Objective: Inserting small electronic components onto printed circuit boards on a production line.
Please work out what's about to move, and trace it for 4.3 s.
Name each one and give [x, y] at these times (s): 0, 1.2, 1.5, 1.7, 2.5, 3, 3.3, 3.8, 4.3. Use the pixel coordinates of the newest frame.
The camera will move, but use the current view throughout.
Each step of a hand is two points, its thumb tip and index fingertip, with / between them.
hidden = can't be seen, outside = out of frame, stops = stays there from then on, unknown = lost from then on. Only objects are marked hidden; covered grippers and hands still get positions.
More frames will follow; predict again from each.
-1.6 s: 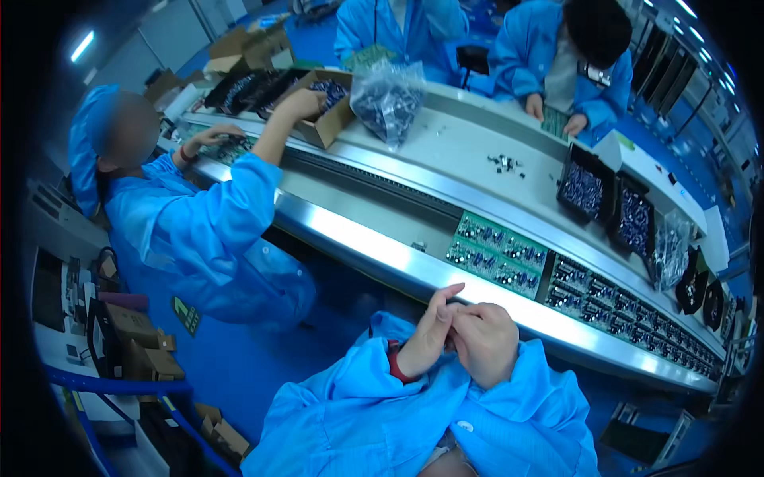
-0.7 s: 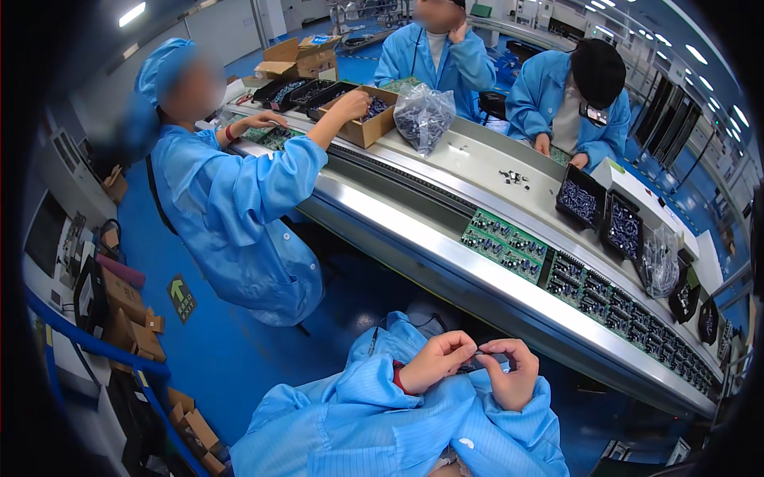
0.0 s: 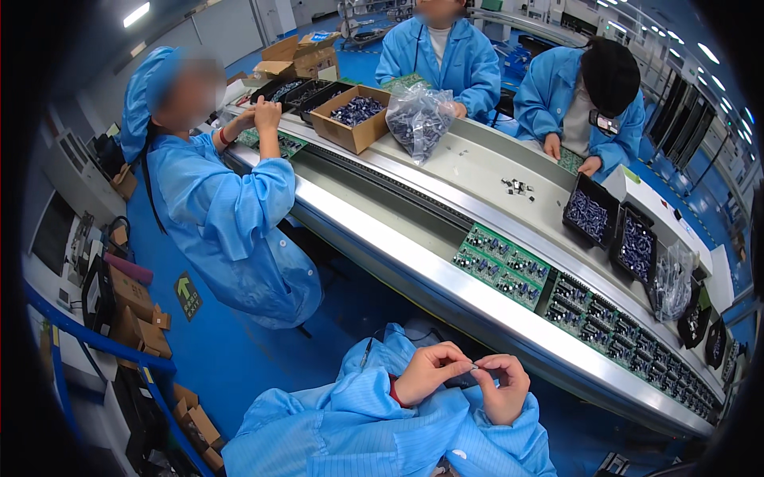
small purple capacitor: [474, 366] [477, 342] [471, 339] [479, 322] [485, 306] [486, 310] [485, 305] [483, 255] [549, 250]
left hand: [465, 368]/[467, 366] [468, 341]/[469, 342] [468, 333]/[465, 336] [473, 317]/[473, 321] [474, 296]/[478, 302] [480, 302]/[480, 311] [471, 295]/[474, 301] [419, 264]/[431, 263] [426, 268]/[432, 254]
right hand: [474, 376]/[486, 367] [477, 350]/[491, 342] [474, 348]/[487, 335] [480, 335]/[493, 319] [485, 319]/[503, 296] [492, 321]/[503, 302] [490, 317]/[502, 299] [499, 259]/[497, 240] [555, 257]/[560, 242]

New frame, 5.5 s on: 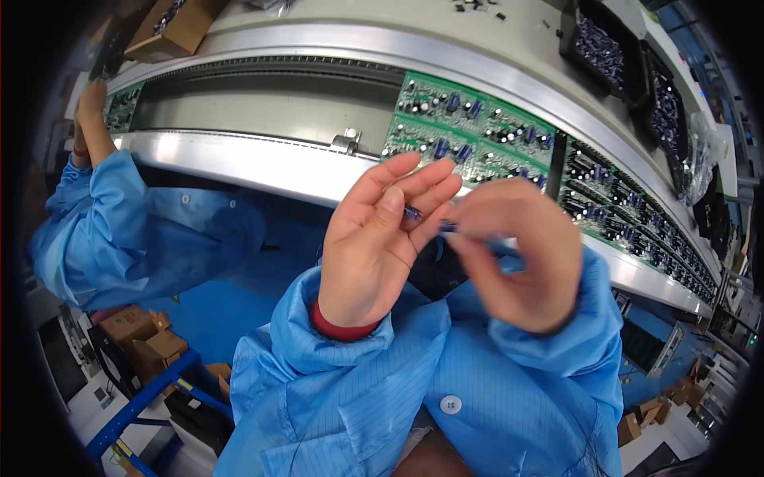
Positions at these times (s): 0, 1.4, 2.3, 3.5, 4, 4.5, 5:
left hand: [394, 196]/[412, 159] [168, 396]/[206, 365] unknown
right hand: [460, 240]/[463, 227] [721, 158]/[724, 151] [695, 244]/[697, 240] [666, 260]/[670, 255] [652, 270]/[657, 265] [637, 274]/[642, 269] [627, 278]/[633, 275]

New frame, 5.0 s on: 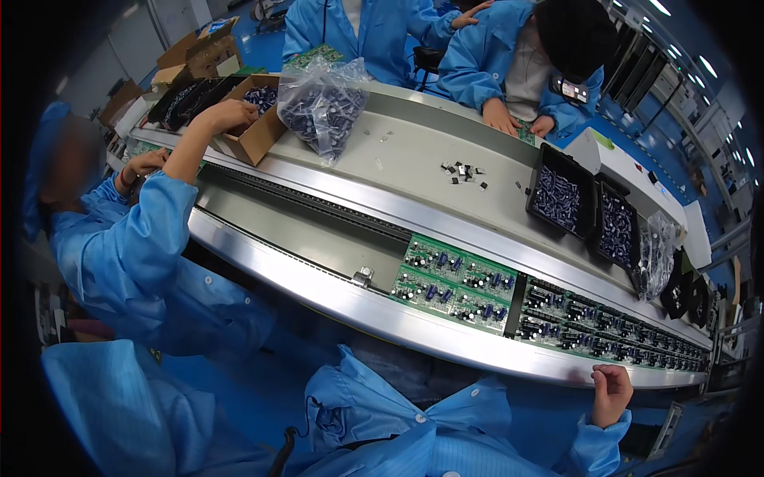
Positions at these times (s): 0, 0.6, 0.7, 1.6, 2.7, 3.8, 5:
left hand: [182, 427]/[108, 329] [166, 329]/[116, 283] [161, 315]/[114, 277] [177, 246]/[136, 236] unknown
right hand: [597, 378]/[603, 374] [587, 379]/[593, 374] [588, 377]/[594, 373] [575, 383]/[579, 379] [584, 380]/[586, 374] [579, 370]/[584, 362] [639, 292]/[643, 279]

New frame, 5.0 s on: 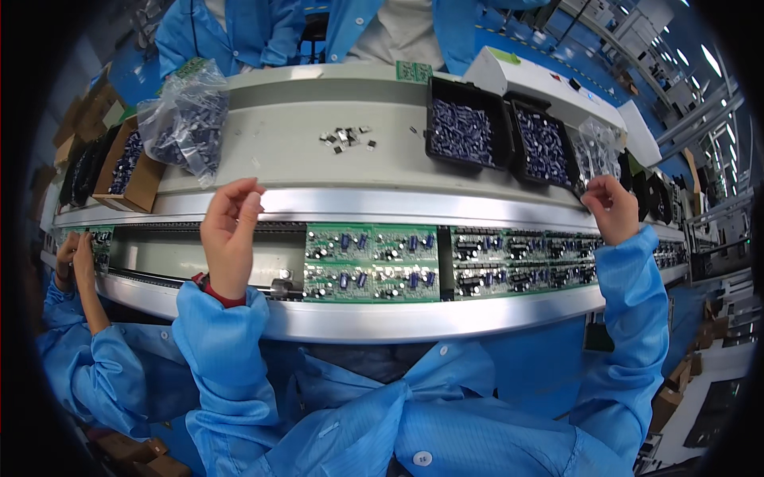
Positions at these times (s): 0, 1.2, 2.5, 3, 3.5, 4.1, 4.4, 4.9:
handful of black capacitors: hidden hidden hidden hidden hidden hidden [384, 372] [353, 371]
left hand: [255, 199]/[256, 182] [243, 186]/[247, 175] [258, 201]/[262, 194] [274, 201]/[276, 197] [279, 201]/[282, 200] [259, 208]/[264, 198] [326, 347]/[377, 330] [346, 320]/[375, 319]
right hand: [589, 202]/[589, 188] [614, 201]/[615, 191] [581, 155]/[576, 146] [586, 159]/[584, 152] [592, 158]/[589, 150] [602, 207]/[602, 188] [394, 392]/[375, 389] [410, 321]/[400, 292]

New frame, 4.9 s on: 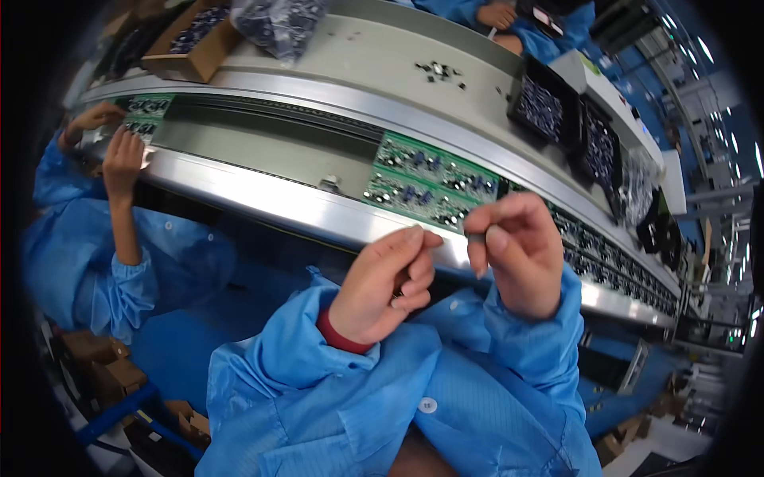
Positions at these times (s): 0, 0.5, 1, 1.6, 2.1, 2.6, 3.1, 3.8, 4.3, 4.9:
large black capacitor: hidden [479, 228] [464, 238] [467, 277] [474, 176] [457, 177] [458, 177] [457, 177] [455, 178] [450, 175]
handful of black capacitors: [400, 284] [411, 272] [422, 274] [416, 268] hidden hidden hidden hidden hidden hidden
left hand: [411, 229]/[438, 236] [425, 222]/[445, 231] [440, 232]/[449, 245] [443, 265]/[449, 278] [416, 254]/[420, 241] [420, 255]/[424, 231] [421, 256]/[426, 220] [425, 258]/[422, 224] [423, 261]/[422, 225] [439, 269]/[428, 211]
right hand: [482, 240]/[484, 210] [480, 240]/[492, 207] [475, 253]/[481, 221] [469, 292]/[471, 269] [486, 195]/[479, 175] [472, 188]/[465, 175] [471, 187]/[465, 173] [476, 187]/[465, 173] [477, 182]/[467, 170] [468, 179]/[469, 167]

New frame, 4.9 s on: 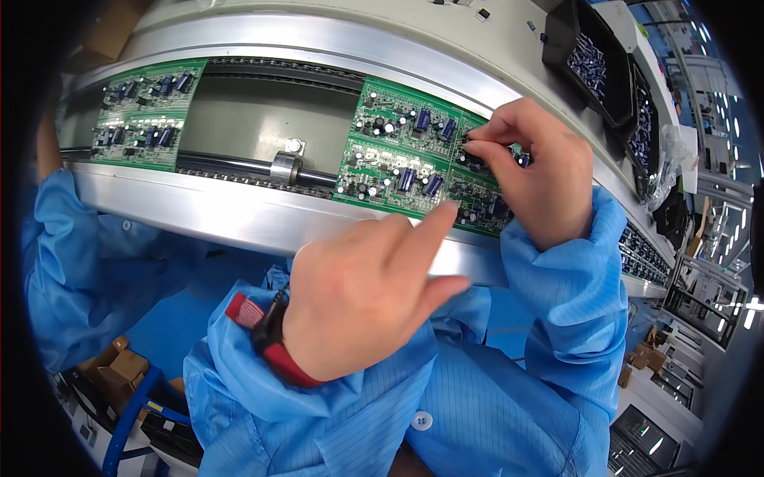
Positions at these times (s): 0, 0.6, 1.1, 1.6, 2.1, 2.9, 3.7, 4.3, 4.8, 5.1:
large black capacitor: hidden [475, 276] [508, 277] [493, 296] [495, 297] [494, 310] [495, 304] [487, 314] [483, 204] [468, 198]
handful of black capacitors: hidden [409, 326] [442, 331] [431, 333] [422, 334] hidden hidden [427, 316] hidden hidden
left hand: [458, 302]/[442, 210] [394, 255]/[464, 203] [483, 275]/[501, 289] [470, 294]/[469, 312] [466, 299]/[468, 316] [470, 304]/[468, 324] [467, 305]/[471, 317] [470, 319]/[475, 321] [408, 264]/[413, 233] [411, 259]/[413, 221]
right hand: [494, 152]/[500, 136] [480, 294]/[515, 253] [512, 291]/[548, 250] [494, 308]/[522, 277] [491, 312]/[524, 281] [494, 318]/[520, 300] [491, 314]/[511, 296] [490, 324]/[497, 312] [498, 226]/[497, 207] [483, 218]/[479, 205]

